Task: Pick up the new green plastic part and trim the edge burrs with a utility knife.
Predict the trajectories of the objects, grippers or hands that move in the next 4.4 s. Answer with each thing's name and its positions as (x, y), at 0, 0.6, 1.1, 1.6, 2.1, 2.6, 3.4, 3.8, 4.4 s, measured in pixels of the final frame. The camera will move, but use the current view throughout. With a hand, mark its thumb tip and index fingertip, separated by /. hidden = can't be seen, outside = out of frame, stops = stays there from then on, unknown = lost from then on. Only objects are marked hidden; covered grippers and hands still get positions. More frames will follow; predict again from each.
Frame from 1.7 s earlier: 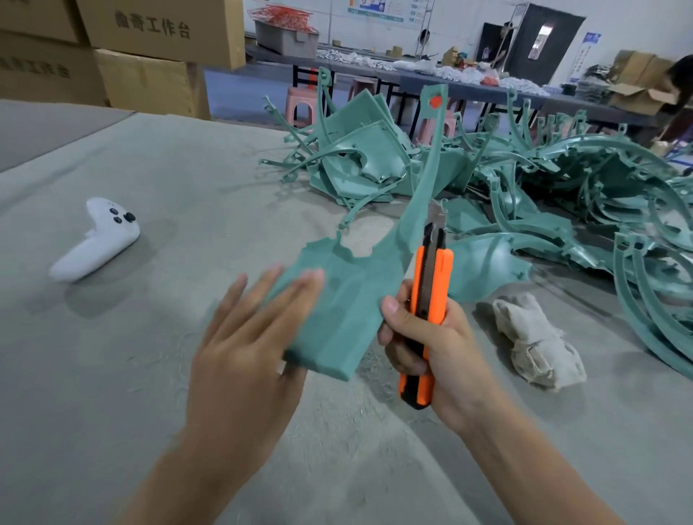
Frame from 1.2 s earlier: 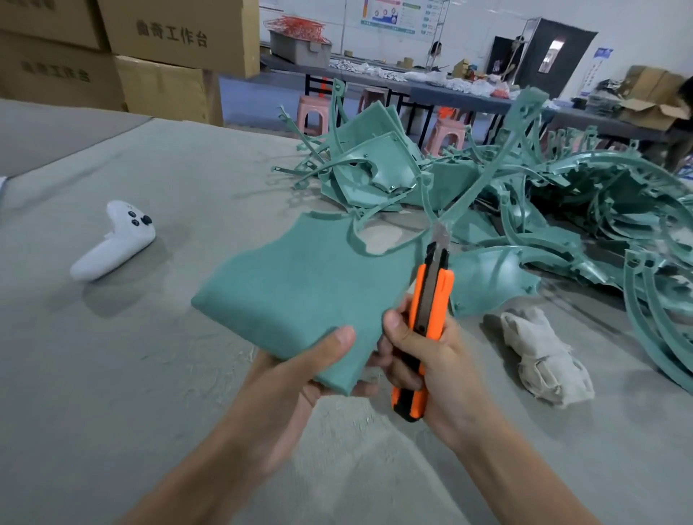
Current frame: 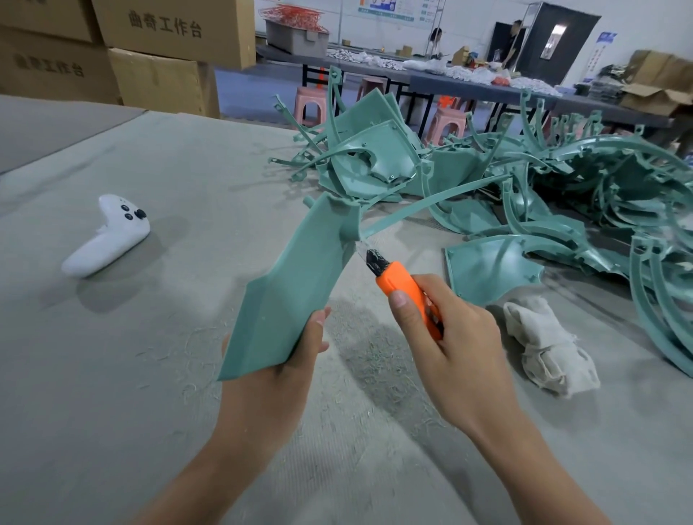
green plastic panel with long curved arm: (300, 287) (285, 278) (303, 288) (315, 297) (287, 277) stops
orange and black utility knife: (409, 299) (466, 273) (442, 301) (449, 300) (439, 298) (392, 306) stops
left hand: (324, 314)/(335, 304) (310, 322)/(311, 311) (332, 342)/(331, 318) (346, 354)/(342, 331) (317, 326)/(320, 318) (310, 323)/(312, 318) (307, 319)/(311, 329) (303, 320)/(307, 332) (308, 321)/(300, 330)
right hand: (397, 291)/(396, 307) (461, 259)/(453, 283) (382, 297)/(389, 271) (397, 297)/(399, 298) (391, 296)/(403, 300) (384, 307)/(383, 321) (380, 306)/(380, 323) (382, 305)/(382, 320) (386, 304)/(384, 316)

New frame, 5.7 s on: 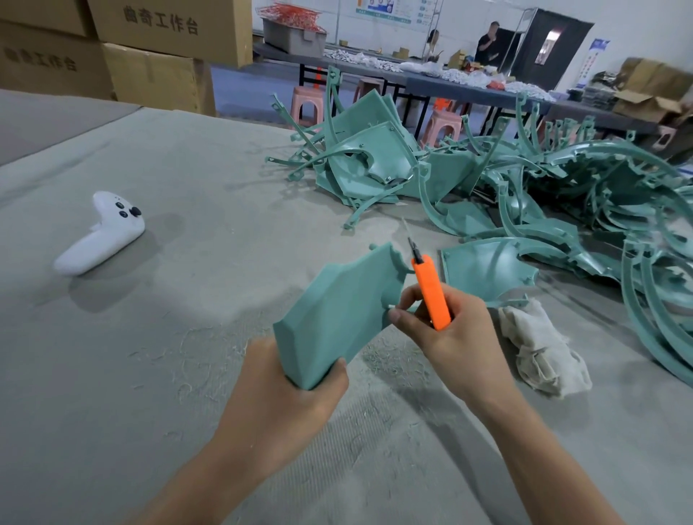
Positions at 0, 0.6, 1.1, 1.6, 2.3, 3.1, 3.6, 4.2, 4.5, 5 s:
green plastic panel with long curved arm: (344, 308) (317, 293) (262, 268) (265, 281) (271, 289) (232, 277) (250, 273) (271, 272) (285, 283) (299, 291)
orange and black utility knife: (435, 301) (457, 297) (396, 298) (404, 297) (460, 283) (412, 292) (433, 292) (442, 289) (436, 286) (380, 324)
left hand: (344, 360)/(338, 345) (327, 348)/(329, 350) (303, 316)/(304, 311) (314, 324)/(306, 314) (305, 333)/(305, 329) (281, 312)/(277, 294) (298, 313)/(294, 291) (304, 314)/(300, 301) (321, 323)/(314, 316) (283, 299)/(295, 266)
right hand: (386, 311)/(400, 318) (408, 289)/(416, 304) (386, 306)/(382, 294) (395, 298)/(398, 277) (448, 281)/(463, 260) (409, 297)/(407, 300) (404, 295)/(414, 307) (421, 282)/(412, 275) (423, 282)/(420, 282) (371, 325)/(348, 288)

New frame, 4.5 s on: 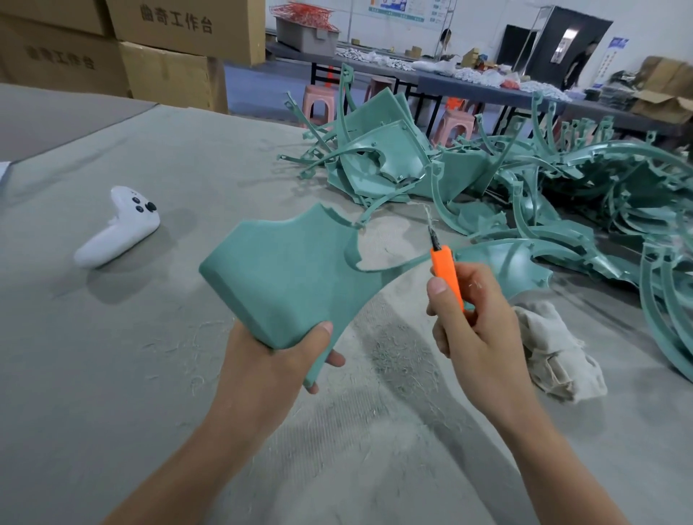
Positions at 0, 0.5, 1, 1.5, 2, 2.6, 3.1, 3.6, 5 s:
green plastic panel with long curved arm: (298, 279) (311, 288) (304, 282) (313, 291) (317, 297) (327, 298) (316, 269) (326, 289) (311, 271)
orange and black utility knife: (449, 286) (393, 322) (398, 339) (409, 335) (406, 327) (422, 301) (450, 285) (441, 288) (407, 326)
left hand: (332, 321)/(326, 313) (295, 295)/(307, 263) (279, 302)/(276, 247) (287, 311)/(296, 258) (295, 317)/(305, 267) (290, 319)/(309, 269) (314, 302)/(309, 304) (338, 330)/(338, 297) (250, 314)/(274, 257)
right hand: (437, 282)/(433, 282) (385, 322)/(362, 285) (385, 341)/(361, 307) (398, 341)/(371, 305) (396, 335)/(372, 297) (409, 301)/(414, 260) (439, 282)/(441, 250) (431, 289)/(426, 259) (388, 336)/(381, 286)

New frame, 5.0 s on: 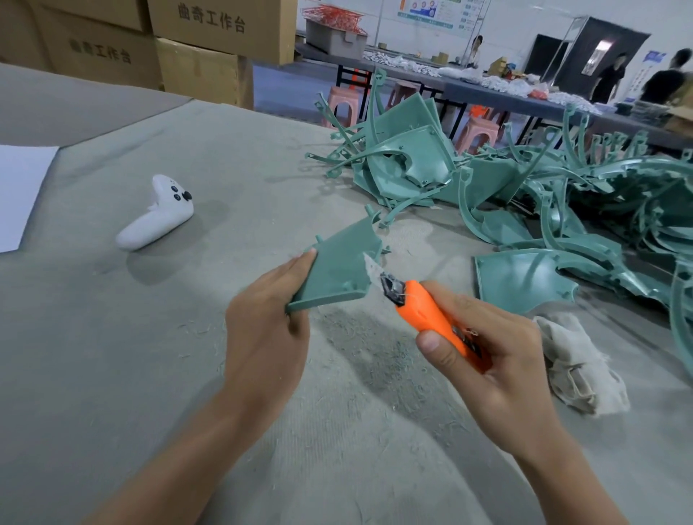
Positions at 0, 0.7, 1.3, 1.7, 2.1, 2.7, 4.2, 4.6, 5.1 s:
green plastic panel with long curved arm: (341, 265) (320, 249) (372, 283) (373, 286) (377, 284) (324, 257) (288, 247) (309, 238) (393, 307)
orange and black utility knife: (439, 323) (471, 287) (477, 267) (434, 233) (477, 234) (562, 296) (494, 314) (537, 292) (496, 298)
left hand: (281, 302)/(307, 250) (333, 281)/(335, 264) (366, 314)/(370, 299) (371, 317)/(373, 309) (366, 319)/(373, 306) (330, 283)/(334, 273) (306, 270)/(305, 255) (321, 269)/(316, 251) (316, 283)/(337, 228)
right hand: (419, 330)/(415, 282) (467, 290)/(458, 252) (410, 260)/(412, 235) (374, 219)/(376, 229) (434, 196)/(435, 226) (534, 259)/(527, 280) (473, 291)/(481, 275) (526, 248)/(514, 253) (440, 283)/(441, 252)

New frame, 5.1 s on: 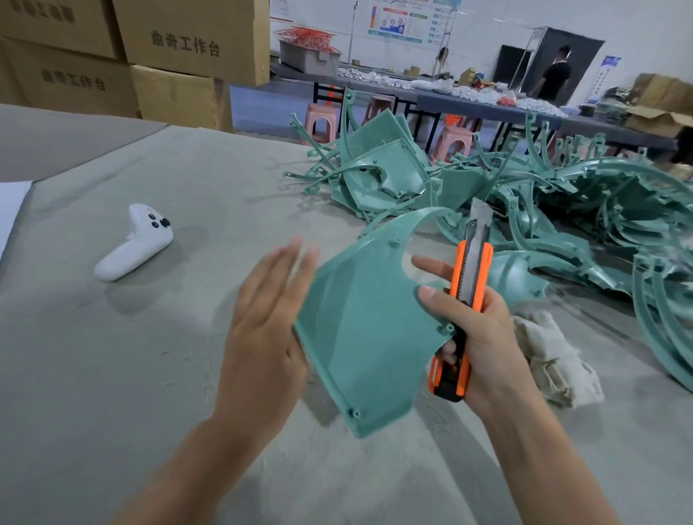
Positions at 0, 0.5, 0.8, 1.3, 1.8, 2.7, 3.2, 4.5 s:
green plastic panel with long curved arm: (368, 319) (368, 292) (367, 294) (364, 284) (337, 302) (318, 281) (315, 288) (333, 301)
orange and black utility knife: (463, 303) (468, 298) (468, 299) (459, 305) (405, 320) (353, 327) (365, 319) (423, 297)
left hand: (293, 301)/(309, 247) (294, 290)/(320, 309) (306, 295)/(291, 275) (388, 360)/(308, 243) (333, 305)/(338, 299) (311, 296)/(318, 297) (310, 297)/(314, 284) (324, 305)/(324, 338)
right hand: (410, 293)/(410, 263) (413, 282)/(422, 252) (420, 282)/(423, 254) (414, 278)/(416, 266) (358, 305)/(353, 269) (333, 317)/(327, 334) (342, 312)/(352, 330) (405, 278)/(411, 315)

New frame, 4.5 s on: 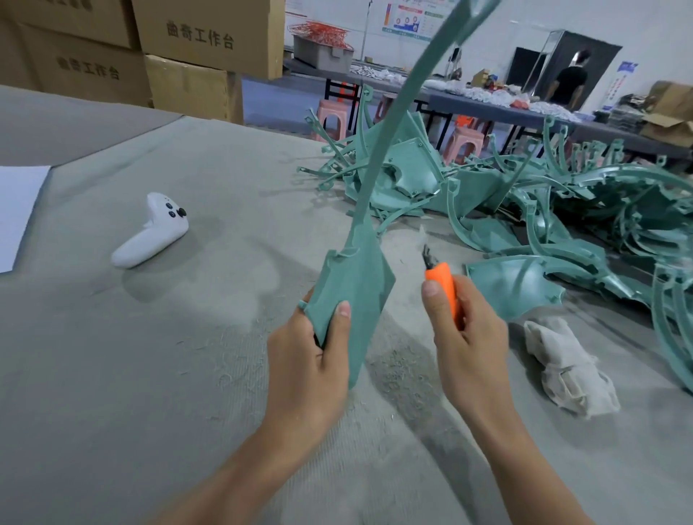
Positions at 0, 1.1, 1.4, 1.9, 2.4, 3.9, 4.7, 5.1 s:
green plastic panel with long curved arm: (355, 298) (365, 314) (354, 301) (359, 320) (375, 293) (317, 246) (331, 249) (334, 247)
orange and black utility knife: (445, 298) (461, 306) (438, 302) (458, 294) (475, 323) (414, 312) (419, 310) (424, 305)
left hand: (346, 301)/(345, 334) (354, 315)/(356, 349) (346, 309)/(354, 270) (344, 315)/(344, 333) (307, 285)/(341, 282) (331, 297)/(337, 288) (334, 296)/(340, 293) (344, 295)/(349, 292)
right hand: (428, 277)/(431, 314) (405, 295)/(408, 285) (419, 289)/(418, 305) (423, 287)/(425, 292) (433, 285)/(442, 299) (399, 300)/(393, 307) (402, 294)/(394, 300) (404, 293)/(408, 292)

